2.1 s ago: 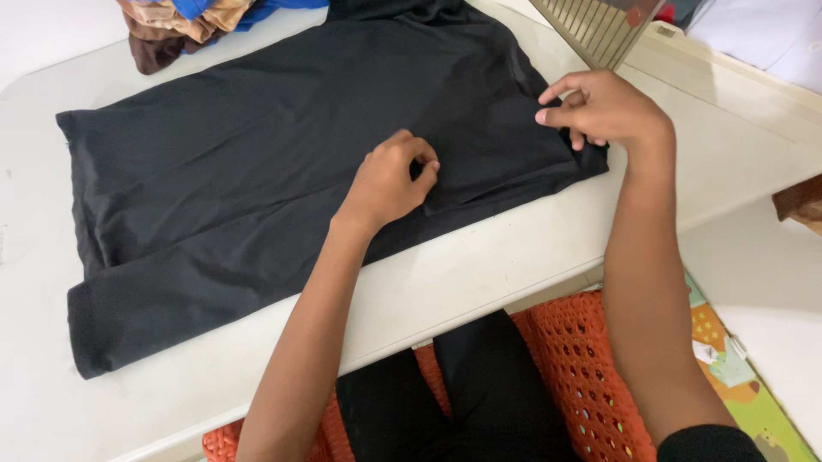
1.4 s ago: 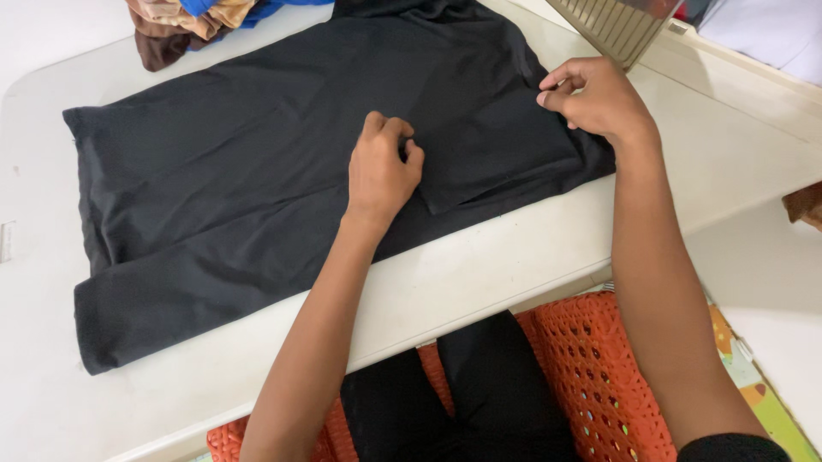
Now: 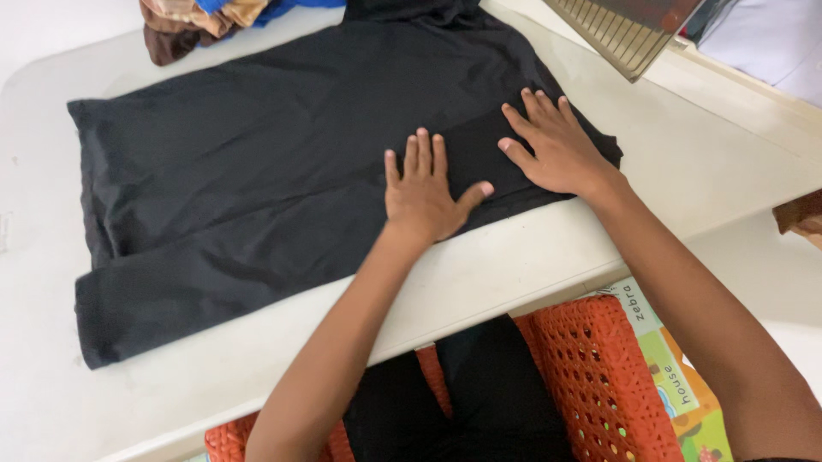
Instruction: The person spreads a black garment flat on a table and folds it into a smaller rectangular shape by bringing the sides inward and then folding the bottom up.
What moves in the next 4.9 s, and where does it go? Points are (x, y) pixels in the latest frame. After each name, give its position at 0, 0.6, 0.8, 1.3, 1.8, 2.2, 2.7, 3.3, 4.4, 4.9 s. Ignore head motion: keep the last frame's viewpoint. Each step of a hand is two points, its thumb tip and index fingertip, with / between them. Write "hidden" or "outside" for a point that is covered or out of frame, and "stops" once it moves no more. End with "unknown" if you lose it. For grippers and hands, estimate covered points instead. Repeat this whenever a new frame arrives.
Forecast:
black T-shirt: (334, 160) (329, 161) (338, 155) (337, 157) (339, 158) (336, 154) (333, 155) (337, 152) (332, 181) (338, 191)
left hand: (491, 184)/(439, 134) (494, 173)/(461, 131) (467, 167)/(431, 126) (463, 179)/(427, 134) (465, 177)/(428, 132) (465, 176)/(428, 132) (466, 182)/(432, 135) (316, 165)/(294, 142) (250, 195)/(217, 167) (253, 207)/(216, 175)
right hand: (505, 145)/(509, 108) (506, 145)/(509, 108) (506, 144)/(510, 105) (460, 154)/(451, 127) (478, 141)/(477, 110) (495, 133)/(498, 103) (462, 149)/(455, 125) (426, 115)/(435, 89) (403, 143)/(413, 110) (405, 147)/(419, 119)

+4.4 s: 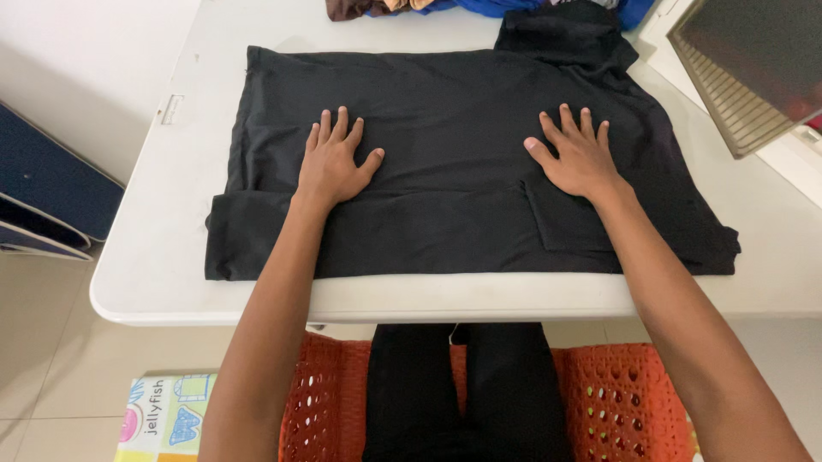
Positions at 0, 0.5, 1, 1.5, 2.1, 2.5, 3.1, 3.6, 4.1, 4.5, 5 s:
black T-shirt: (450, 160) (453, 171) (458, 188) (446, 190) (452, 190) (453, 191) (455, 190) (454, 182) (462, 179) stops
left hand: (379, 151)/(357, 120) (378, 163)/(356, 127) (481, 133)/(465, 100) (349, 94)/(317, 69) (350, 94)/(320, 70) (376, 103)/(363, 76) (344, 96)/(332, 75) (341, 90)/(316, 66) (405, 109)/(389, 82) stops
right hand: (528, 144)/(544, 117) (530, 149)/(547, 127) (493, 110)/(505, 82) (505, 118)/(514, 91) (551, 107)/(566, 82) (526, 109)/(545, 83) (526, 105)/(546, 78) (497, 116)/(513, 84) (498, 111)/(516, 78) (450, 102)/(459, 74) (551, 70)/(551, 55)

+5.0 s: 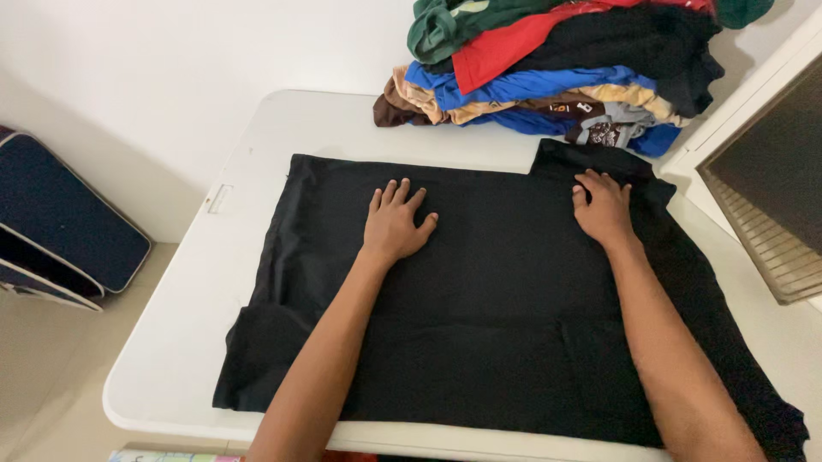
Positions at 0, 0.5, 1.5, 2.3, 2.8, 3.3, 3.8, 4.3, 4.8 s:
black T-shirt: (485, 289) (475, 297) (480, 292) (486, 309) (482, 316) (486, 314) (483, 318) stops
left hand: (434, 217)/(421, 190) (413, 201)/(412, 193) (355, 192)/(358, 180) (314, 249)/(321, 235) (289, 256)/(288, 245) (294, 262)/(299, 246) (294, 219)/(274, 225) (366, 240)/(354, 219) (408, 264)/(410, 235)
right hand: (577, 190)/(577, 176) (595, 210)/(588, 195) (633, 206)/(625, 191) (637, 279)/(631, 265) (664, 286)/(657, 263) (666, 285)/(658, 272) (672, 288)/(662, 270) (670, 290)/(664, 271) (682, 281)/(673, 271)

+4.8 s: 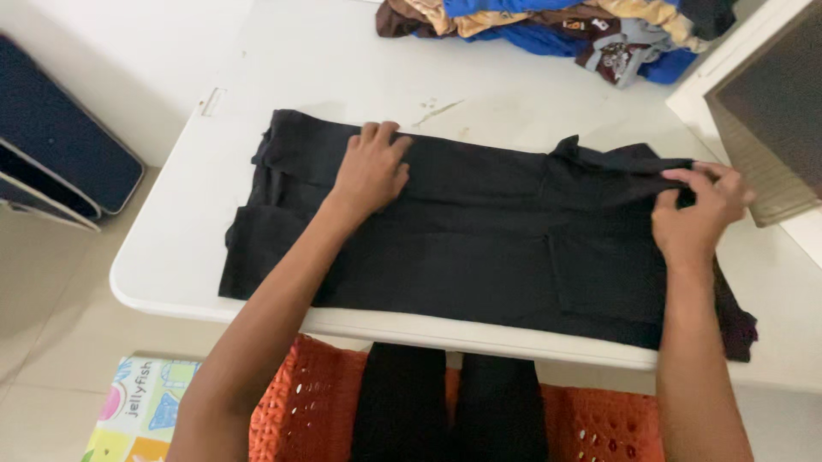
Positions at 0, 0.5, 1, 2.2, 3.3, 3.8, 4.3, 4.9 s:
left hand: (406, 171)/(409, 141) (578, 224)/(580, 189) (588, 203)/(590, 193) (590, 215)/(589, 202) (563, 177)/(563, 168) (569, 173)/(578, 158) (505, 199)/(504, 190) (446, 209)/(448, 198)
right hand: (675, 199)/(669, 189) (681, 198)/(689, 204) (733, 182)/(713, 194) (704, 177)/(722, 161) (661, 193)/(672, 185) (678, 181)/(686, 156) (674, 177)/(682, 165) (531, 209)/(530, 197)

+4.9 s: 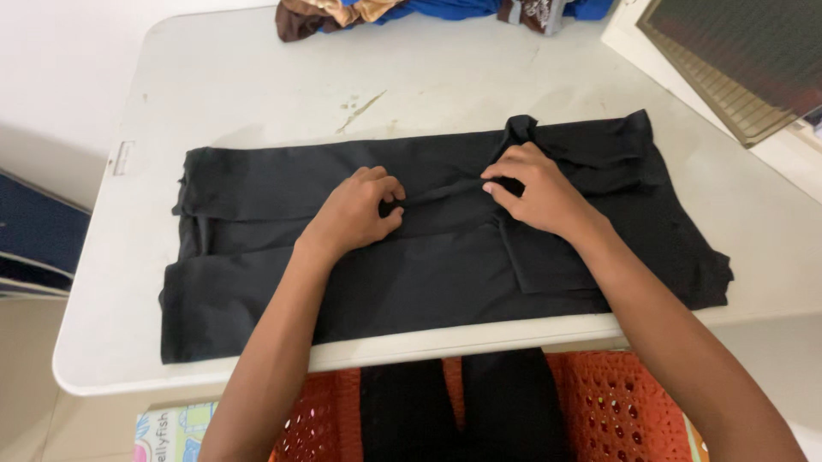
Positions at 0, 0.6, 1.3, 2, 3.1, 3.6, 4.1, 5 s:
black T-shirt: (437, 231) (432, 228) (442, 226) (433, 228) (428, 234) (429, 230) (417, 231) (428, 226)
left hand: (398, 212)/(398, 199) (341, 209)/(342, 200) (270, 208)/(278, 190) (207, 197)/(219, 182) (392, 182)/(393, 165) (507, 184)/(500, 164) (524, 164)/(519, 139) (536, 206)/(562, 197)
right hand: (487, 190)/(484, 177) (482, 193)/(475, 174) (440, 199)/(440, 190) (441, 203)/(437, 186) (485, 161)/(481, 156) (586, 165)/(586, 146) (631, 164)/(634, 154) (708, 175)/(701, 165)

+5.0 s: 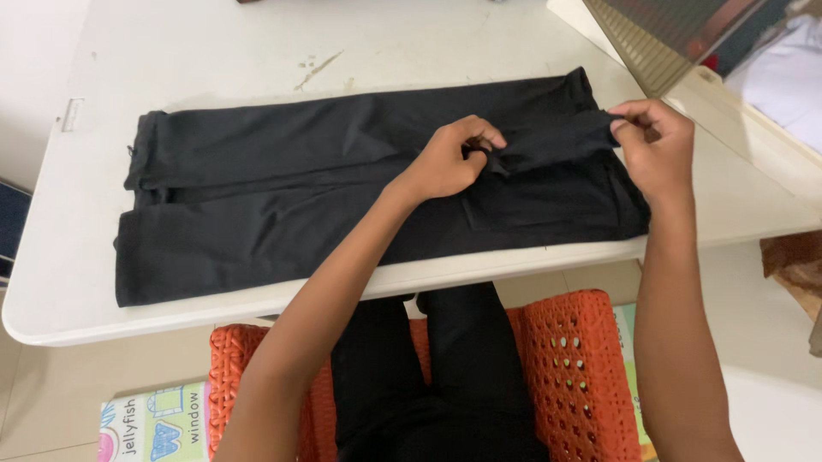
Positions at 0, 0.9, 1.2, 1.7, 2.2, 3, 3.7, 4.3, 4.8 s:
black T-shirt: (379, 180) (374, 190) (365, 190) (357, 185) (371, 189) (390, 191) (394, 201) (371, 203) (360, 201)
left hand: (476, 156)/(498, 146) (508, 204)/(514, 188) (492, 205)/(492, 190) (477, 220)/(467, 222) (418, 125)/(416, 119) (279, 134)/(255, 108) (412, 156)/(401, 126) (438, 152)/(420, 112) (439, 150)/(420, 109)
right hand: (619, 124)/(614, 116) (602, 174)/(610, 153) (600, 192)/(612, 175) (600, 202)/(616, 171) (512, 123)/(522, 112) (424, 130)/(437, 99) (422, 139)/(433, 107) (467, 146)/(479, 113) (501, 125)/(547, 98)

